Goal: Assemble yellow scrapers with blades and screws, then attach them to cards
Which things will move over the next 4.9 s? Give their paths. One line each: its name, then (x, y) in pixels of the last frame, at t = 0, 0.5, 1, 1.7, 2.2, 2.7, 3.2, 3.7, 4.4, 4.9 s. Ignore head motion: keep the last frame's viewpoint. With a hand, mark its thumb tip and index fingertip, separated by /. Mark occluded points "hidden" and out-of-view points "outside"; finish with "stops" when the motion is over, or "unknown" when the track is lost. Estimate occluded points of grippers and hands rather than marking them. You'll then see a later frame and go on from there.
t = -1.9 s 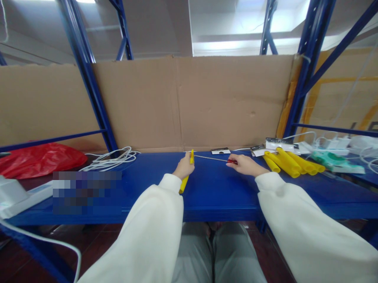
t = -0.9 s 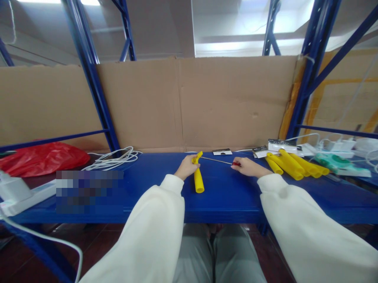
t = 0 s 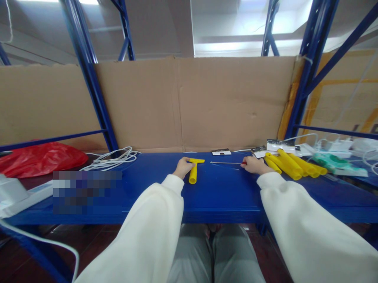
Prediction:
yellow T-shaped scraper: (194, 169) (194, 169) (195, 171) (195, 171) (195, 170) (195, 170) (192, 170) (189, 164) (175, 157) (183, 153)
black and white packaging card: (221, 153) (221, 153) (221, 153) (220, 152) (221, 145) (215, 152) (209, 152) (208, 155) (199, 162) (199, 160)
left hand: (194, 164)/(191, 159) (188, 160)/(188, 155) (190, 161)/(192, 155) (192, 163)/(194, 156) (189, 162)/(191, 156) (189, 162)/(188, 165) (197, 169)/(191, 171) (193, 163)/(191, 167) (184, 155)/(184, 153) (188, 156)/(193, 155)
right hand: (242, 164)/(242, 166) (237, 160)/(235, 159) (229, 155)/(231, 154) (223, 154)/(228, 151) (224, 144)/(229, 139) (222, 152)/(223, 150) (217, 154)/(216, 153) (217, 155)/(215, 154) (208, 158)/(208, 158) (207, 157)/(209, 156)

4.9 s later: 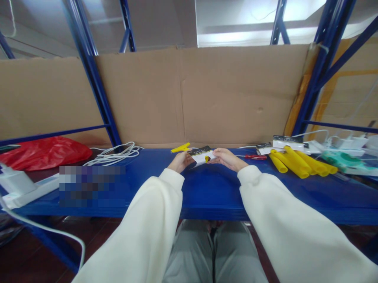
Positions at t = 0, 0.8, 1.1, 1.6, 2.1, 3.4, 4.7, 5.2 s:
yellow T-shaped scraper: (185, 149) (206, 159) (212, 166) (215, 168) (216, 169) (220, 170) hidden hidden
left hand: (190, 152)/(195, 151) (190, 147)/(192, 149) (195, 149)/(197, 149) (198, 150)/(198, 149) (195, 155)/(195, 153) (192, 149)/(189, 149) (193, 157)/(195, 155) (192, 158)/(196, 157)
right hand: (209, 153)/(212, 152) (210, 151)/(213, 151) (212, 151)/(214, 150) (214, 151)/(216, 150) (209, 152)/(213, 152) (207, 165)/(198, 159) unknown

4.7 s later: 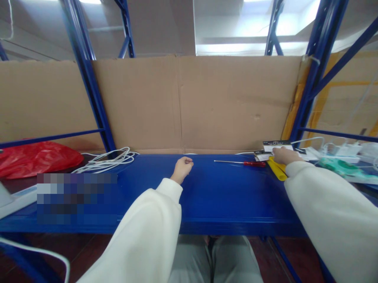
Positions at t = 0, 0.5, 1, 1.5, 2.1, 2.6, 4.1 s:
yellow T-shaped scraper: hidden (294, 165) (294, 165) (294, 165) (294, 165) (294, 165) (286, 160)
left hand: (191, 163)/(193, 161) (190, 165)/(194, 164) (146, 161)/(138, 154) (143, 160)/(135, 153) (168, 158)/(171, 159) (169, 157)/(172, 159) (170, 158)/(173, 161)

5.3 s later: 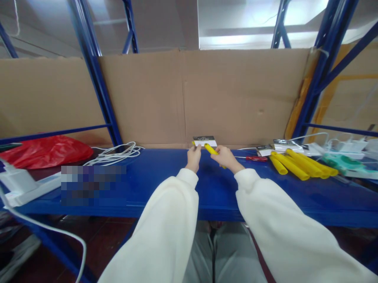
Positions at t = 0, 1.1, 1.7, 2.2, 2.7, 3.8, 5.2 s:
yellow T-shaped scraper: (213, 152) (213, 153) (213, 154) (214, 155) hidden (178, 156) (185, 159)
black and white packaging card: (205, 141) (207, 145) (210, 146) (206, 145) (206, 146) (214, 150) (201, 160)
left hand: (201, 142)/(200, 140) (203, 146)/(204, 147) (206, 144)/(210, 149) (199, 142)/(203, 146) unknown
right hand: (210, 154)/(214, 153) (212, 157)/(214, 156) (211, 158)/(213, 157) (217, 146)/(216, 146) (217, 148)/(217, 149) (223, 148)/(223, 145) (207, 163)/(205, 158)

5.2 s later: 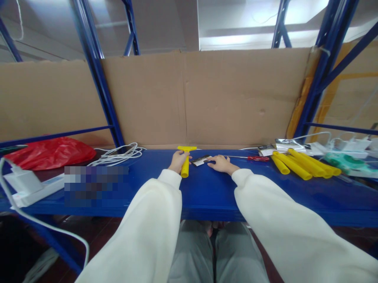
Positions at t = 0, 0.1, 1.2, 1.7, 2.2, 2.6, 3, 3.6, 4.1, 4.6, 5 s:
red-handled screwdriver: (247, 158) (247, 158) (247, 158) (247, 158) (247, 158) (243, 157) (234, 166) (236, 167) (239, 166) (240, 164) (236, 160)
yellow T-shaped scraper: (186, 160) (186, 160) (188, 162) (188, 162) (188, 162) (187, 162) (190, 161) (199, 164) (193, 165) stops
black and white packaging card: (201, 161) (201, 161) (226, 151) (227, 151) stops
left hand: (189, 153)/(185, 150) (190, 153)/(185, 150) (191, 153)/(185, 150) (191, 154)/(186, 150) (190, 154)/(186, 151) (191, 154)/(186, 151) (196, 156)/(191, 150) (207, 162)/(204, 148) (202, 160)/(199, 150) (196, 155)/(198, 156) (197, 158)/(199, 159)
right hand: (208, 164)/(206, 159) (206, 163)/(204, 160) (233, 154)/(227, 154) (231, 153)/(229, 153) (238, 151)/(233, 150) (240, 156)/(238, 158) (231, 167)/(231, 167) (228, 169)/(228, 168) (236, 168)/(237, 164) (238, 166)/(239, 164) (235, 160)/(236, 159)

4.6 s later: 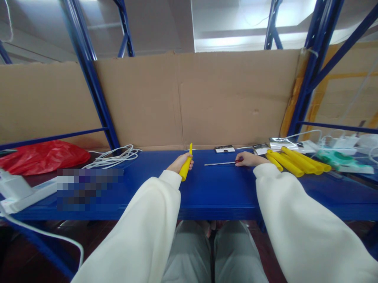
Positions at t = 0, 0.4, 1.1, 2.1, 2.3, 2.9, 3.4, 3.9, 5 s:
red-handled screwdriver: (233, 163) (230, 159) (228, 156) stops
yellow T-shaped scraper: (187, 164) (188, 164) (191, 168) stops
left hand: (192, 155)/(194, 156) (193, 159)/(196, 160) (198, 161)/(199, 162) stops
right hand: (234, 166)/(235, 163) (231, 160)/(232, 159) (232, 158)/(230, 157) (232, 159)/(231, 158) (232, 159)/(231, 158) stops

